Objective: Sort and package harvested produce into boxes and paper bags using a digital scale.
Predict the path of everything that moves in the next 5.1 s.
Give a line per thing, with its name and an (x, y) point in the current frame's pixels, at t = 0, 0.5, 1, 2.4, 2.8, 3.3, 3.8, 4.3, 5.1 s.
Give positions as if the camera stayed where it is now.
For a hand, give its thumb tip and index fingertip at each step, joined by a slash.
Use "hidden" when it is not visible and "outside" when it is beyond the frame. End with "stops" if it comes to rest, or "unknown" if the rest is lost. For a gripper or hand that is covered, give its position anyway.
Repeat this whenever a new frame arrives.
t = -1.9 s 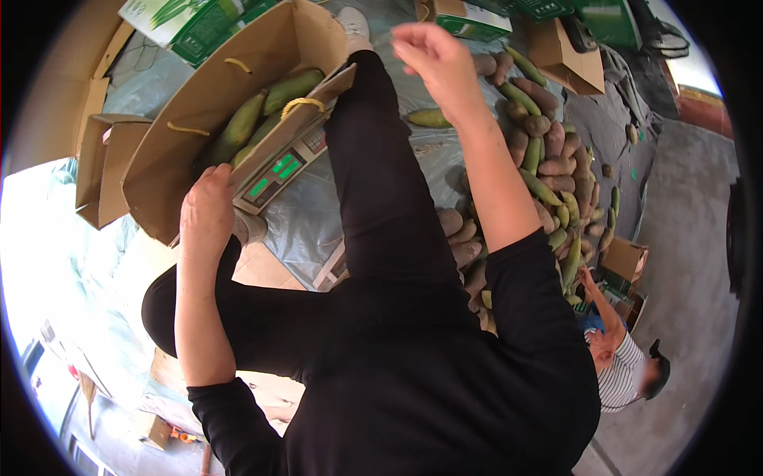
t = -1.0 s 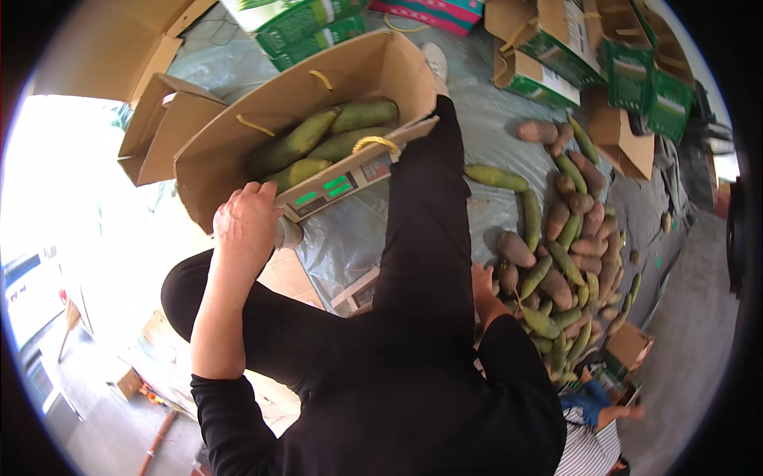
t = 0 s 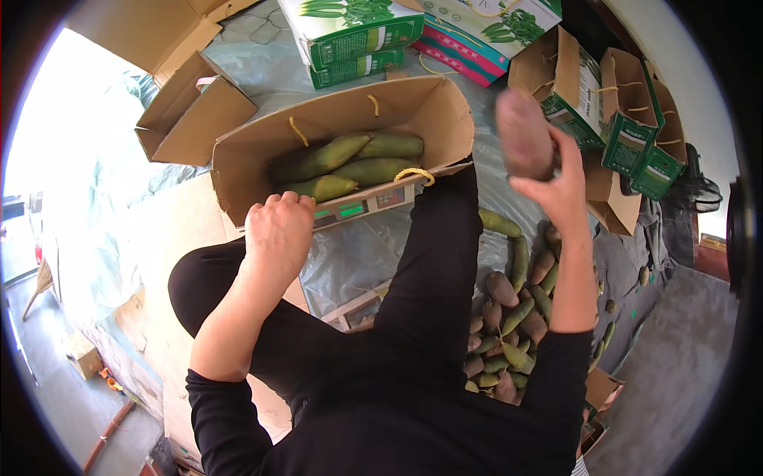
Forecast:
pinkish purple radish: (525, 134) (388, 141) (412, 165) stops
dark purple radish: hidden hidden hidden (542, 188) (320, 134) (316, 163) stops
left hand: (294, 220)/(298, 215) (296, 208)/(300, 199) (302, 205)/(300, 183) (295, 221)/(293, 200) (305, 220)/(300, 211) (302, 223)/(306, 200) (314, 212)/(310, 187) (314, 204)/(306, 178) (230, 162)/(205, 135)
right hand: (519, 181)/(543, 131) (411, 150)/(397, 111) (496, 249)/(502, 234) (528, 214)/(564, 171) (346, 149)/(326, 102) (292, 165)/(279, 120) (507, 189)/(509, 177) (475, 239)/(476, 232) (466, 123)/(473, 124)

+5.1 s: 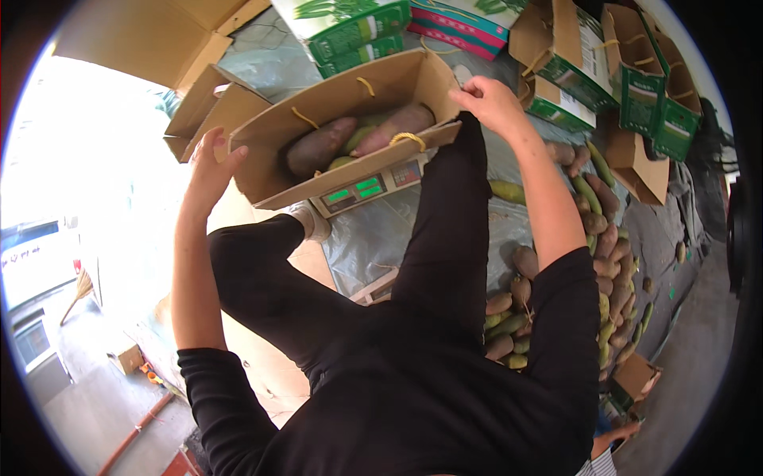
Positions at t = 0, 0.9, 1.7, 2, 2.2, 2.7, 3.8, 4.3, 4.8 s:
cardboard gift box with yellow rope handles: (346, 131) (303, 138) (239, 315) (246, 331) (248, 328) (248, 328) hidden hidden hidden
pinkish purple radish: (395, 129) (328, 137) (253, 291) (261, 311) (238, 319) hidden hidden hidden hidden
dark purple radish: (320, 145) (274, 161) (233, 317) (244, 333) (243, 331) hidden hidden hidden hidden
green and white gift box with open flap: (677, 107) (677, 107) (677, 107) (677, 107) (677, 107) (677, 107) (677, 107) (677, 107) (677, 57)
green and white gift box: (633, 69) (633, 69) (633, 69) (633, 69) (633, 69) (633, 69) (633, 69) (633, 69) (627, 45)
left hand: (244, 150)/(223, 131) (231, 192)/(229, 200) (223, 361)/(219, 364) (237, 376)/(233, 378) (208, 337)/(197, 339) (279, 262)/(270, 250) (246, 287)/(247, 283) (339, 103)/(346, 95) (362, 120)/(368, 116)
right hand: (456, 91)/(467, 92) (393, 65)/(415, 63) (259, 268)/(260, 264) (255, 291)/(260, 276) (215, 275)/(222, 260) (378, 125)/(373, 117) (620, 98)/(625, 99) (652, 73)/(665, 79) (641, 63)/(640, 60)

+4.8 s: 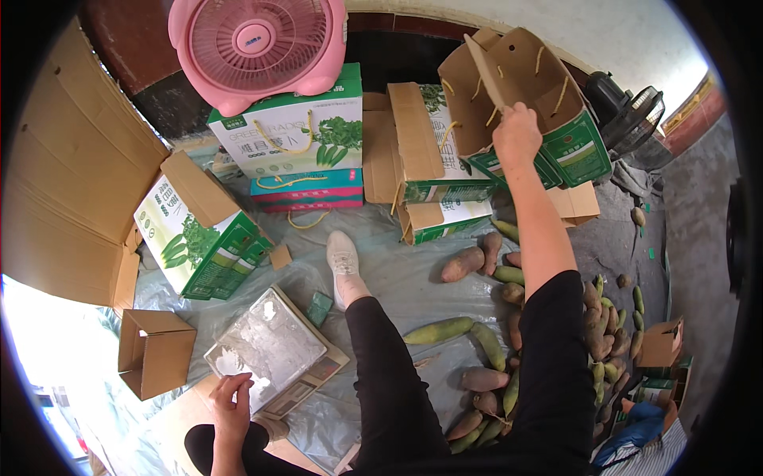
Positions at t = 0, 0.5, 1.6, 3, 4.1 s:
green and white gift box with open flap: (548, 107) (476, 69) (483, 73) (175, 444) (178, 397)
green and white gift box: (483, 113) (427, 157) stops
left hand: (246, 384)/(248, 379) (239, 396)/(241, 389) (239, 409)/(241, 402) (128, 461)/(121, 448) (208, 431)/(203, 417)
right hand: (507, 120)/(505, 117) (401, 134)/(402, 130) (455, 124)/(468, 117) (243, 470)/(232, 455) (329, 452)/(320, 445)

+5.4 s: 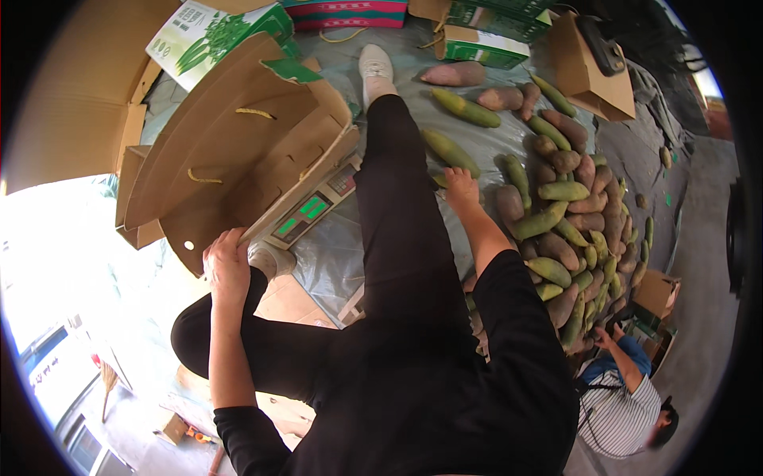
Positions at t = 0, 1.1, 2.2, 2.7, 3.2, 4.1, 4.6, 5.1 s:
green radish: (444, 181) (475, 136) (295, 162) (295, 162) (295, 162) hidden hidden hidden
plump green radish: (449, 151) (449, 151) (449, 151) (449, 151) (441, 157) (233, 128) (284, 145) (304, 144)
right hand: (452, 186)/(448, 173) (468, 153)/(479, 129) (352, 67)/(350, 56) (444, 144)/(449, 127) (441, 167)/(445, 149) (277, 159)/(269, 76) (278, 156)/(258, 140) (375, 114)/(375, 100)

